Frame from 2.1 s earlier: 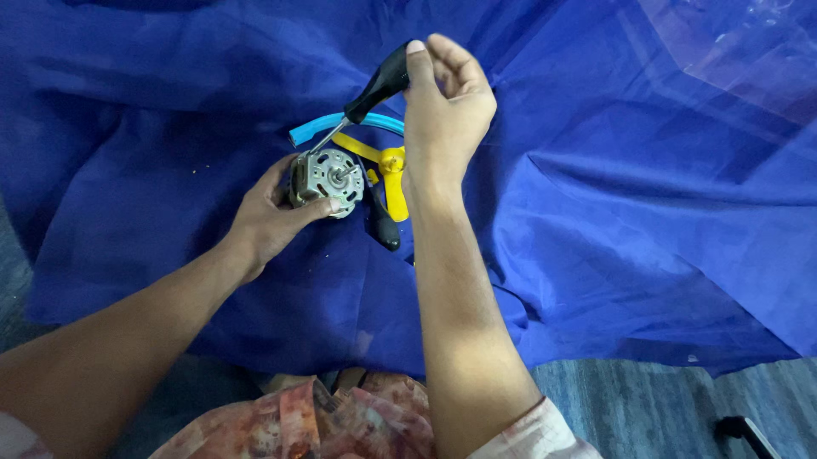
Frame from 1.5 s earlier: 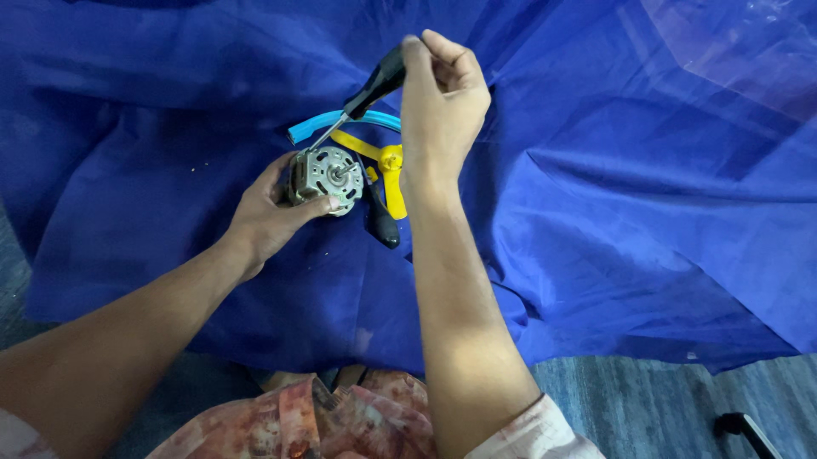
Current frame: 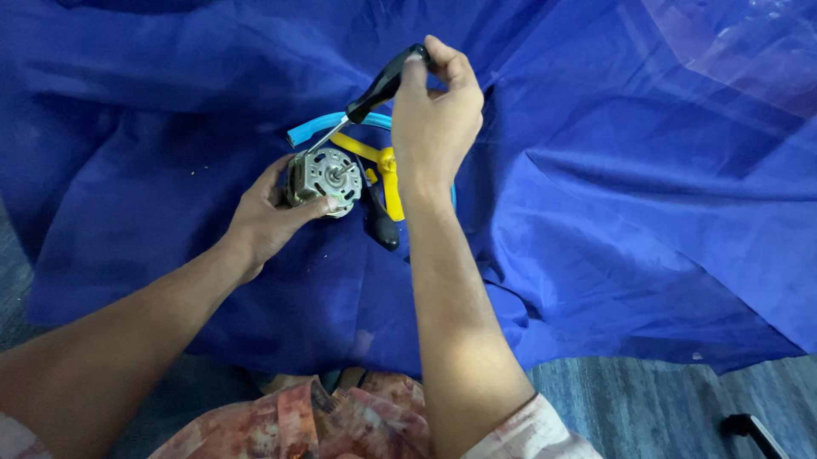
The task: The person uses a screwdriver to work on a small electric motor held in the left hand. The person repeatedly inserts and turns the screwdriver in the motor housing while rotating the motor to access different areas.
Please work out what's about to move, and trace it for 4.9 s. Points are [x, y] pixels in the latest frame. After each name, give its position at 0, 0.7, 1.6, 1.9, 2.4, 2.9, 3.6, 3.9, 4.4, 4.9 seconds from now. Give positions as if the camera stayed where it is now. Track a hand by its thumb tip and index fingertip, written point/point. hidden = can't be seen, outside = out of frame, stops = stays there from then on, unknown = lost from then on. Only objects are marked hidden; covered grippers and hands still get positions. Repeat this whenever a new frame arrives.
right hand: [417, 49]/[431, 32] [415, 40]/[414, 46] [402, 36]/[409, 43] [406, 39]/[413, 38] [400, 49]/[410, 56] [402, 51]/[419, 73] [403, 43]/[416, 53] [412, 52]/[422, 43] [398, 49]/[411, 56] [403, 46]/[412, 57]

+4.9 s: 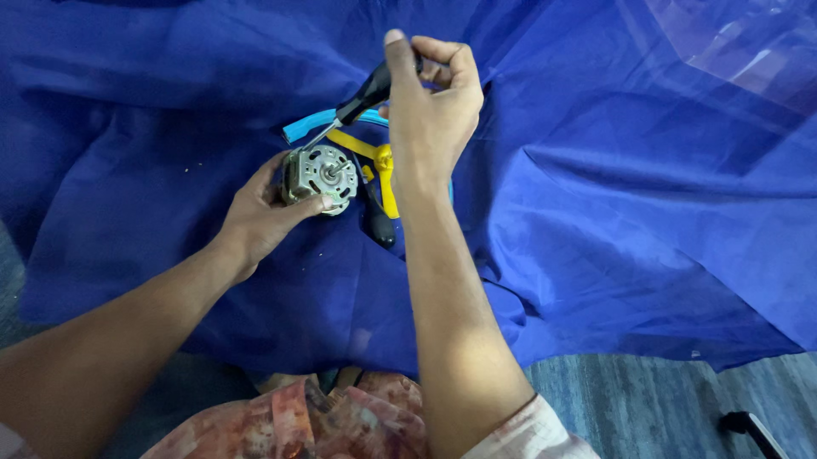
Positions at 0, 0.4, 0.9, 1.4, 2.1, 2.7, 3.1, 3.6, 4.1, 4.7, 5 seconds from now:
black-handled screwdriver: [356, 102] [359, 100] [360, 100] [344, 78] [352, 92] stops
left hand: [329, 204]/[298, 158] [328, 201]/[291, 154] [328, 200]/[300, 151] [324, 195]/[300, 151] [325, 191]/[284, 151] [329, 199]/[308, 150] [332, 197]/[316, 152] [331, 198]/[314, 153] stops
right hand: [398, 36]/[408, 48] [401, 32]/[407, 48] [412, 27]/[414, 49] [375, 2]/[394, 9] [388, 33]/[394, 31] [395, 25]/[406, 18] [373, 27]/[391, 27] [396, 36]/[408, 32] [395, 31]/[412, 20] [407, 27]/[410, 26] [403, 32]/[420, 30]

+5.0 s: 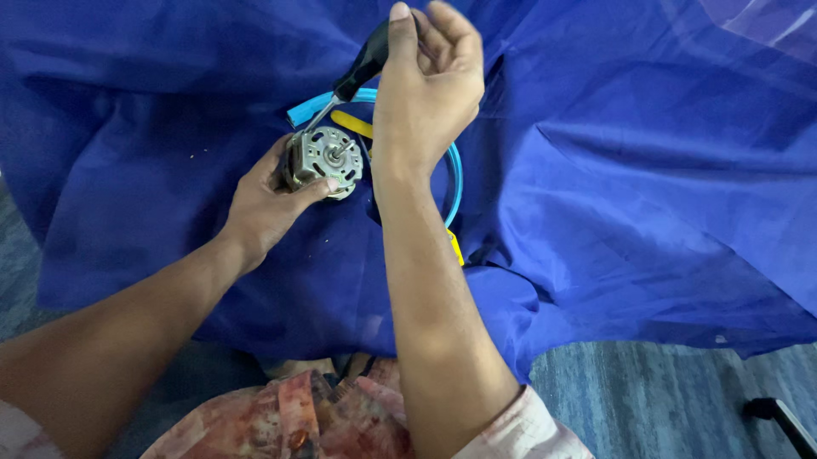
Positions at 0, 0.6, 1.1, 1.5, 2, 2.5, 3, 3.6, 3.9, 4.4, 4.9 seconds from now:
right hand: [407, 6]/[426, 4] outside [399, 10]/[406, 18] [411, 13]/[418, 23] [393, 7]/[403, 23] [409, 21]/[420, 28] [403, 7]/[407, 15] [414, 11]/outside outside/[423, 20] [409, 3]/[420, 1] outside/[407, 9]

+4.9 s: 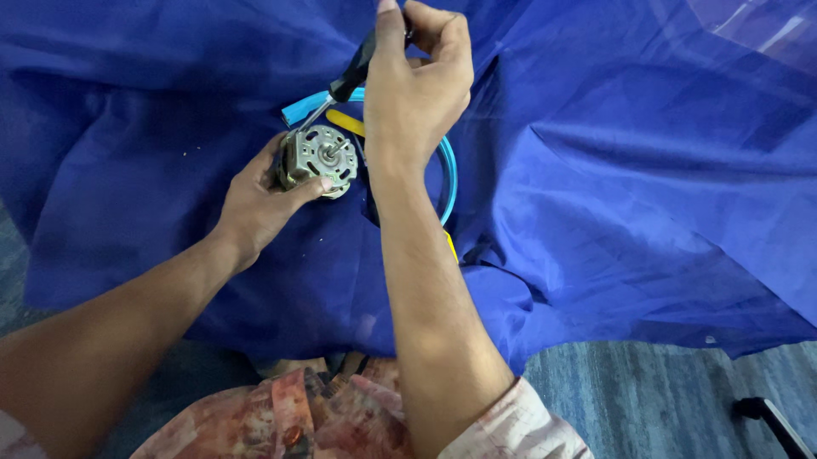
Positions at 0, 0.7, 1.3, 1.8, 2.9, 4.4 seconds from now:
right hand: outside/[403, 11] [398, 6]/[399, 12] outside/[398, 13] [394, 10]/[403, 4] [390, 7]/[410, 2] [376, 6]/[403, 1]

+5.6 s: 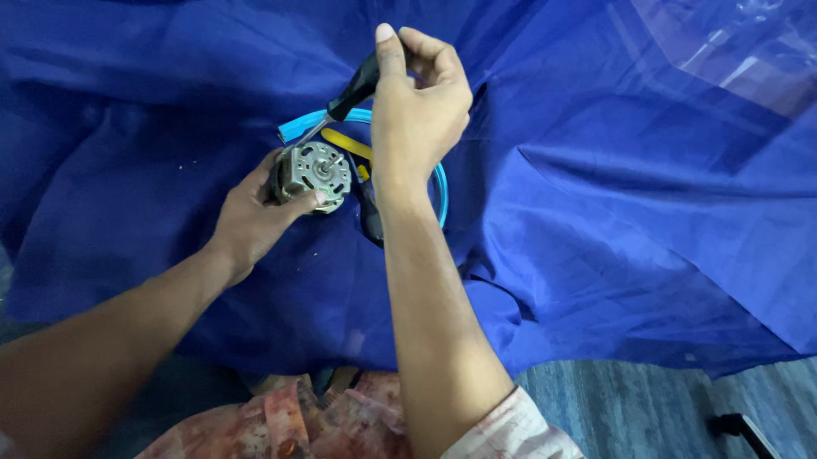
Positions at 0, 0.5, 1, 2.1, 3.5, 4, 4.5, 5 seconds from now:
left hand: [321, 197]/[308, 156] [322, 199]/[305, 156] [319, 201]/[305, 157] [318, 196]/[303, 153] [319, 191]/[296, 149] [314, 193]/[290, 148] [317, 193]/[298, 149] [315, 192]/[304, 155]
right hand: [388, 29]/[403, 36] [389, 36]/[395, 29] [386, 31]/[406, 20] [397, 42]/[405, 35] [399, 55]/[403, 43] [393, 51]/[398, 38] [382, 43]/[383, 46] [364, 51]/[381, 38]

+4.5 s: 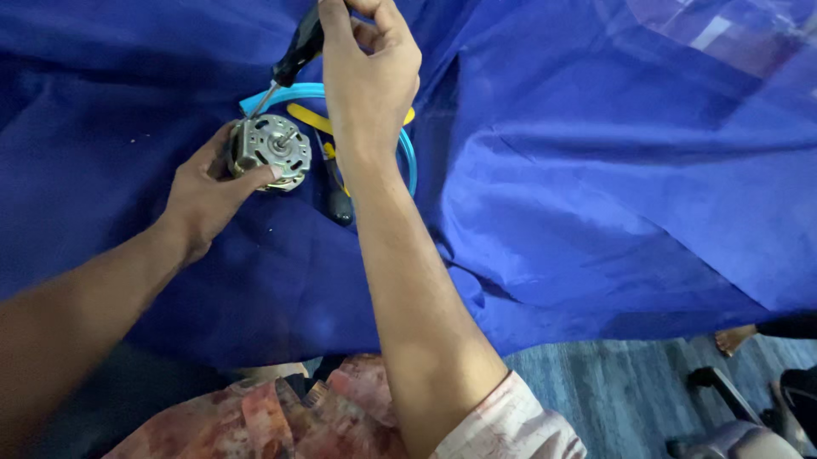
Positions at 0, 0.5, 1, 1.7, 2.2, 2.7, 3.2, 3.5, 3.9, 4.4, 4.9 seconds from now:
black-handled screwdriver: [291, 62] [289, 59] [297, 60] [293, 62] [292, 65] [299, 69] [300, 68] [306, 72] [303, 69] [327, 69] [307, 60]
left hand: [275, 172]/[251, 126] [273, 171]/[258, 132] [272, 169]/[258, 131] [270, 169]/[254, 127] [269, 172]/[250, 132] [271, 172]/[250, 127] [268, 176]/[241, 131] [270, 176]/[230, 131] [271, 177]/[250, 129] [284, 179]/[243, 125] [283, 183]/[224, 123]
right hand: outside/[334, 4] [311, 8]/outside [333, 5]/outside [325, 4]/outside [321, 2]/outside [329, 19]/[350, 21] [344, 18]/[356, 8] [348, 17]/[360, 20] [321, 32]/[344, 35] [364, 19]/[377, 22] outside

